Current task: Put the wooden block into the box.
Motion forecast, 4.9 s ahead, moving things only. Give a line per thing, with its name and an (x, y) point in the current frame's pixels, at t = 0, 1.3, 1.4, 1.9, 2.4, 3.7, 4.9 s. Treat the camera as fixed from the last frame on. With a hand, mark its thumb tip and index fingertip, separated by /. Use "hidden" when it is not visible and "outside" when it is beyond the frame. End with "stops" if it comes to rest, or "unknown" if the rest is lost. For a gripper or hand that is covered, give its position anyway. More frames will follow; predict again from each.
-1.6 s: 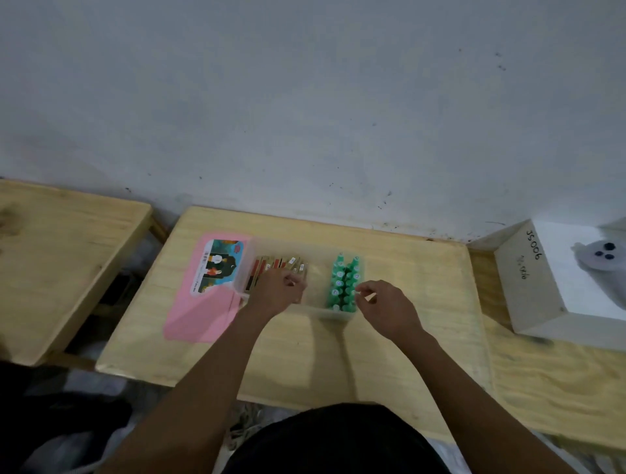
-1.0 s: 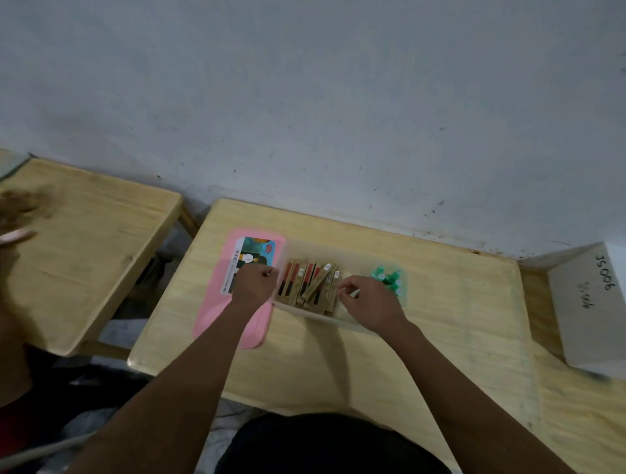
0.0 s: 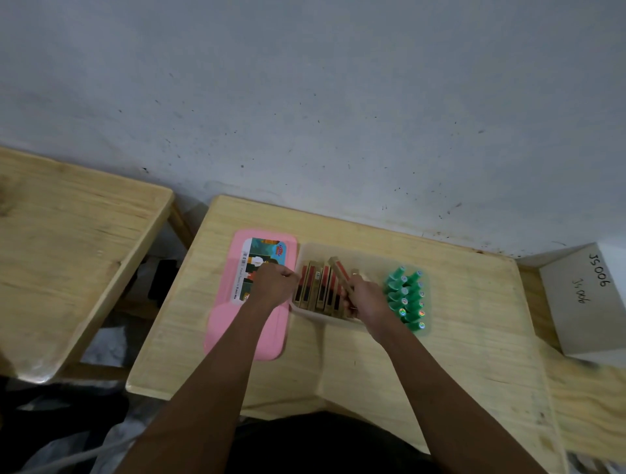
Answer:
wooden block with red and black label: (341, 275) (334, 289) (339, 292) (339, 292) (339, 292) hidden hidden
wooden block with red and black label: hidden hidden (346, 291) (354, 288) (356, 278) (324, 288) (332, 291)
right hand: (353, 282)/(339, 293) (340, 274)/(338, 272) (348, 286)/(352, 278) (343, 296)/(352, 297) (362, 282)/(351, 286) (324, 277)/(321, 274) (344, 269)/(347, 260)

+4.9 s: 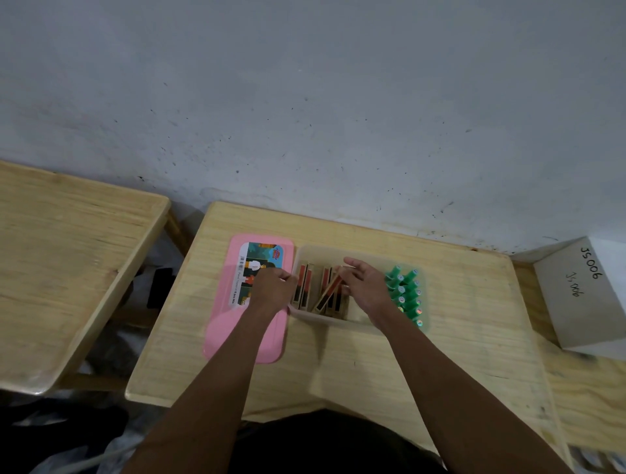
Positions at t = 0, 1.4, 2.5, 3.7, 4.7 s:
wooden block with red and black label: hidden (344, 294) (323, 289) (322, 289) hidden
wooden block with red and black label: hidden hidden hidden (347, 277) (327, 285)
right hand: (340, 269)/(343, 260) (343, 299)/(350, 287) (318, 289)/(321, 284) (337, 286)/(343, 295) (329, 264)/(328, 267)

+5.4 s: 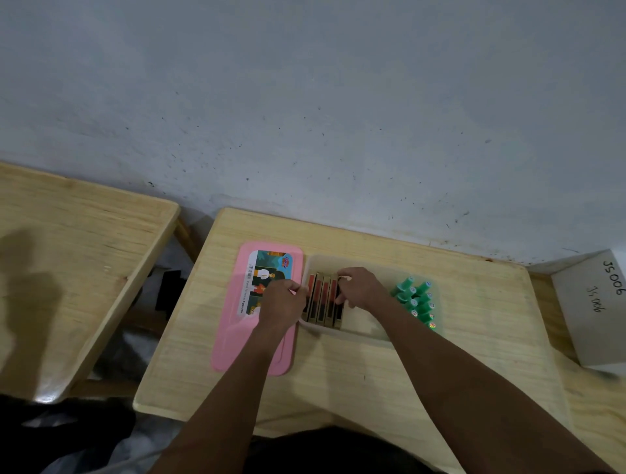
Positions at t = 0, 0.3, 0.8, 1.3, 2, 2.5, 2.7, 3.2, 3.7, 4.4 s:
wooden block with red and black label: (339, 310) (347, 307) (346, 307) (345, 297) (347, 303) (337, 306) stops
right hand: (342, 279)/(337, 272) (337, 283)/(334, 276) (344, 284)/(336, 273) (342, 310)/(342, 308) (350, 292)/(350, 290) (352, 298)/(346, 300) (331, 274)/(325, 266) (319, 277)/(314, 283) (333, 275)/(331, 263) (339, 308)/(341, 296)

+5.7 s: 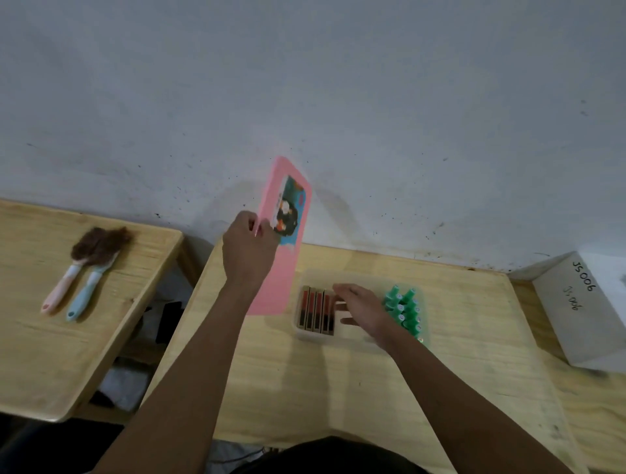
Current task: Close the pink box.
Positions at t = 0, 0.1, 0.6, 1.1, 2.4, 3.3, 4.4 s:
pink lid with picture sticker: (281, 235) (292, 228) (338, 283) (364, 303) (358, 307) (363, 305) (373, 258)
clear plastic box: (360, 312) (360, 312) (360, 312) (360, 312) (360, 312) (362, 318) (372, 269)
left hand: (264, 219)/(261, 227) (267, 212)/(265, 216) (280, 252)/(277, 251) (299, 292)/(292, 313) (327, 294)/(314, 272) (305, 291)/(307, 306) (323, 249)/(325, 262)
right hand: (336, 285)/(329, 293) (338, 276)/(329, 285) (384, 279)/(387, 277) (402, 276)/(412, 274) (393, 294)/(399, 281) (421, 316)/(415, 302) (424, 269)/(419, 267)

